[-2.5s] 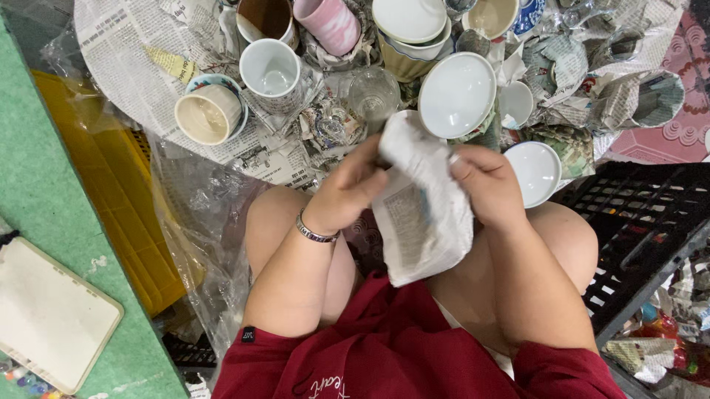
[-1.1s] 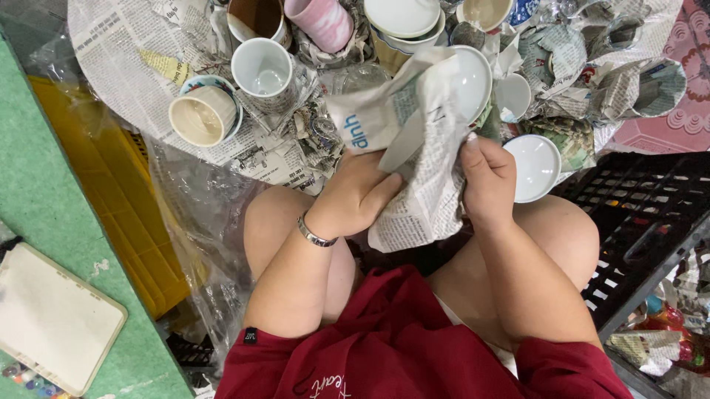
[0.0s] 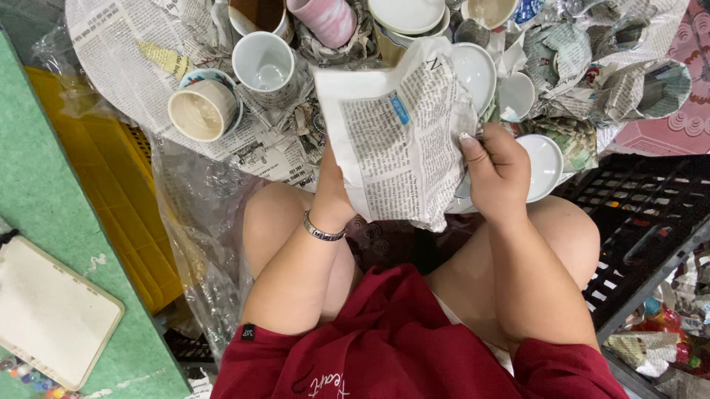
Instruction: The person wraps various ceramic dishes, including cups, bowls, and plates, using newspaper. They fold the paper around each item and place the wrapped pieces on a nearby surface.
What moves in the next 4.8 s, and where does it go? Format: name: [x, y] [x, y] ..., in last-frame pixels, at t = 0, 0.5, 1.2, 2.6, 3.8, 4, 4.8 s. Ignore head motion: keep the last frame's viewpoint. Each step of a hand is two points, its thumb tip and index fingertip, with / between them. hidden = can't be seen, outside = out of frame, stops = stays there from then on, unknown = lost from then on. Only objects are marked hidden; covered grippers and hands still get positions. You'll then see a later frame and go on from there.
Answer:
newspaper sheet with blue headline: [397, 139] [402, 128] [432, 211] [411, 208] [401, 263] [392, 291] [371, 316]
left hand: [396, 169]/[360, 106] [384, 158]/[385, 143] [394, 183]/[395, 182] [383, 215]/[394, 204] [419, 342]/[416, 323] [405, 370]/[408, 351] [353, 344]/[346, 353]
right hand: [467, 139]/[469, 141] [476, 137]/[483, 112] [518, 235]/[505, 179] [467, 203]/[443, 181] [449, 283]/[432, 270] [434, 297]/[422, 280] [486, 355]/[496, 331]

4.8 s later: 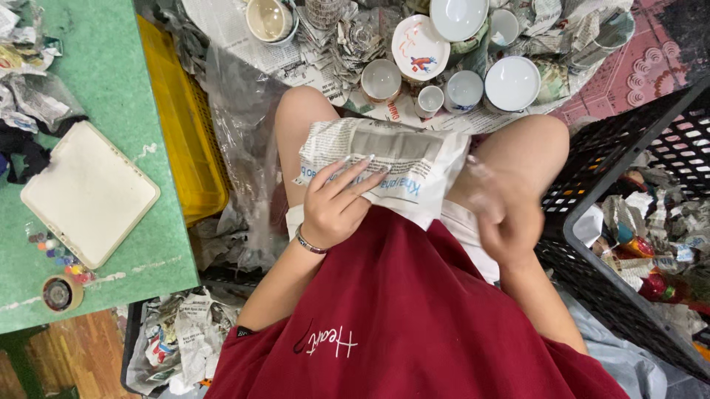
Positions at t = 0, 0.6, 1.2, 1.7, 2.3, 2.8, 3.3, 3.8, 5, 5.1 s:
newspaper sheet with blue headline: [386, 166] [424, 171] [426, 182] [421, 188] [424, 168] [442, 171] [429, 165] [419, 190] [411, 199] [414, 196]
left hand: [369, 192]/[360, 204] [407, 231]/[410, 221] [347, 147]/[346, 142] [337, 147]/[358, 137] [366, 161]/[339, 119] [397, 163]/[398, 150] [389, 169]/[394, 154] [371, 168]/[391, 141] [405, 186]/[410, 173] [409, 196]/[410, 176]
right hand: [480, 196]/[488, 167] [480, 159]/[476, 147] [488, 169]/[488, 162] [486, 174]/[483, 170] [491, 155]/[494, 142] [459, 170]/[502, 119] [452, 173]/[444, 162] [471, 196]/[448, 183] [424, 196]/[434, 188] [426, 190]/[444, 188]

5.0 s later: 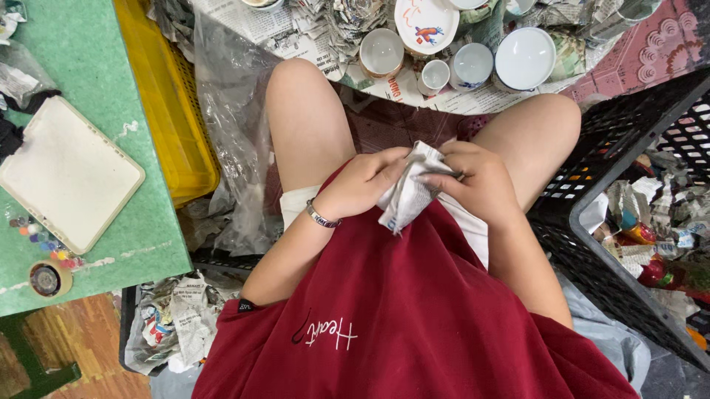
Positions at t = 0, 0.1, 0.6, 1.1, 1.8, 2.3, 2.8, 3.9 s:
newspaper sheet with blue headline: [413, 186] [416, 183] [421, 175] [415, 160] [416, 98] outside [347, 19] [352, 15]
left hand: [407, 173]/[413, 158] [411, 184]/[413, 162] [404, 167]/[414, 143] [407, 164]/[404, 151] [398, 101]/[396, 87] [315, 8]/[327, 3] [328, 29]/[342, 32] [343, 14]/[344, 43]
right hand: [427, 183]/[438, 174] [428, 176]/[447, 175] [436, 170]/[432, 159] [453, 163]/[444, 139] [442, 99]/[446, 93] [378, 2]/outside outside [373, 14]/[377, 10]

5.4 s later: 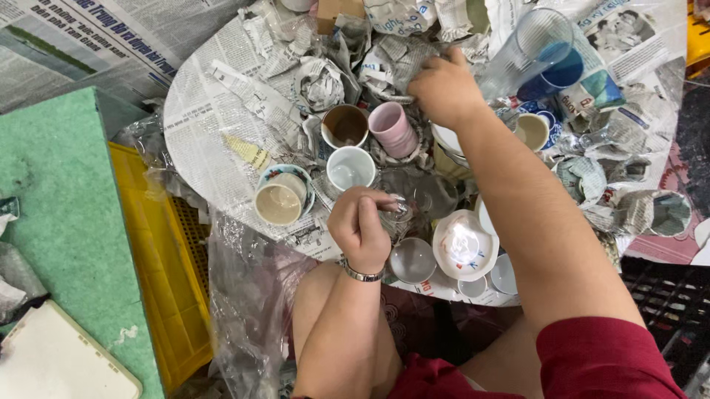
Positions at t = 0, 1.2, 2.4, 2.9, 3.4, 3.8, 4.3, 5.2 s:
newspaper sheet with dark photo: [399, 64] [386, 184] [320, 155] [267, 166] [278, 157] [392, 179] [455, 282] [486, 286]
brown wooden bowl: hidden [386, 227] [433, 141] [411, 59] [402, 67] [410, 84] [410, 84] hidden
left hand: [364, 193]/[387, 199] [355, 185]/[378, 168] [299, 189]/[312, 166] [242, 211]/[261, 198] [257, 198]/[269, 181] [375, 196]/[381, 170] [421, 215]/[441, 186] [467, 286]/[474, 198]
right hand: [423, 95]/[419, 93] [434, 193]/[451, 169] [516, 150]/[487, 135] [435, 54]/[438, 46] [397, 101]/[414, 91] [495, 198]/[497, 174] [528, 289]/[514, 262] [533, 224]/[539, 205]

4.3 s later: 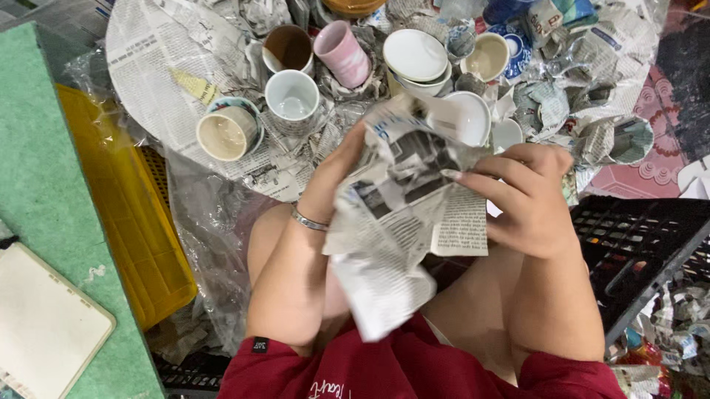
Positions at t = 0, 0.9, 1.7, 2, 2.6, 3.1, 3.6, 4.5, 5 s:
newspaper sheet with dark photo: [402, 205] [429, 207] [448, 196] [437, 142] [423, 204] [424, 217] [447, 247] [432, 168] [435, 219]
left hand: [360, 135]/[389, 108] [394, 196]/[423, 119] [416, 194]/[415, 186] [399, 159]/[399, 146] [438, 204]/[443, 167] [378, 162]/[379, 149] [410, 217]/[406, 174] [392, 177]/[392, 167] [394, 192]/[403, 157]
right hand: [477, 212]/[460, 182] [483, 143]/[491, 122] [488, 143]/[524, 124] [481, 160]/[524, 102] [448, 197]/[462, 192] [450, 213]/[453, 199] [486, 211]/[470, 201] [463, 188]/[470, 146] [507, 198]/[483, 198]

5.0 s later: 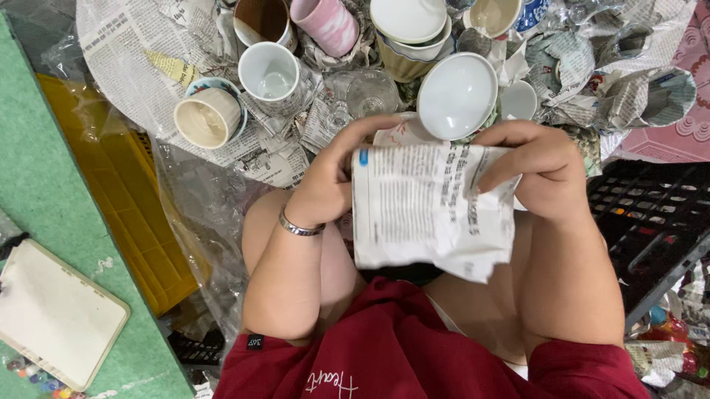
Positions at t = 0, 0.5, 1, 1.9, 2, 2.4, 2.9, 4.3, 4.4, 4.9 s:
newspaper sheet with dark photo: [433, 208] [429, 168] [431, 211] [414, 169] [427, 132] [413, 120] [436, 154] [408, 160] [426, 180] [417, 189]
left hand: [387, 178]/[394, 140] [378, 146]/[391, 113] [421, 180]/[431, 142] [395, 156]/[352, 93] [395, 163]/[333, 84] [397, 163]/[375, 113] [401, 173]/[409, 153] [386, 164]/[391, 148] [396, 174]/[401, 158] [419, 201]/[418, 155]
right hand: [516, 181]/[487, 184] [501, 175]/[473, 168] [443, 187]/[440, 161] [451, 162]/[456, 157] [466, 142]/[466, 137] [444, 140]/[447, 126] [462, 156]/[460, 141] [508, 163]/[510, 95] [469, 181]/[465, 122] [454, 180]/[444, 168]

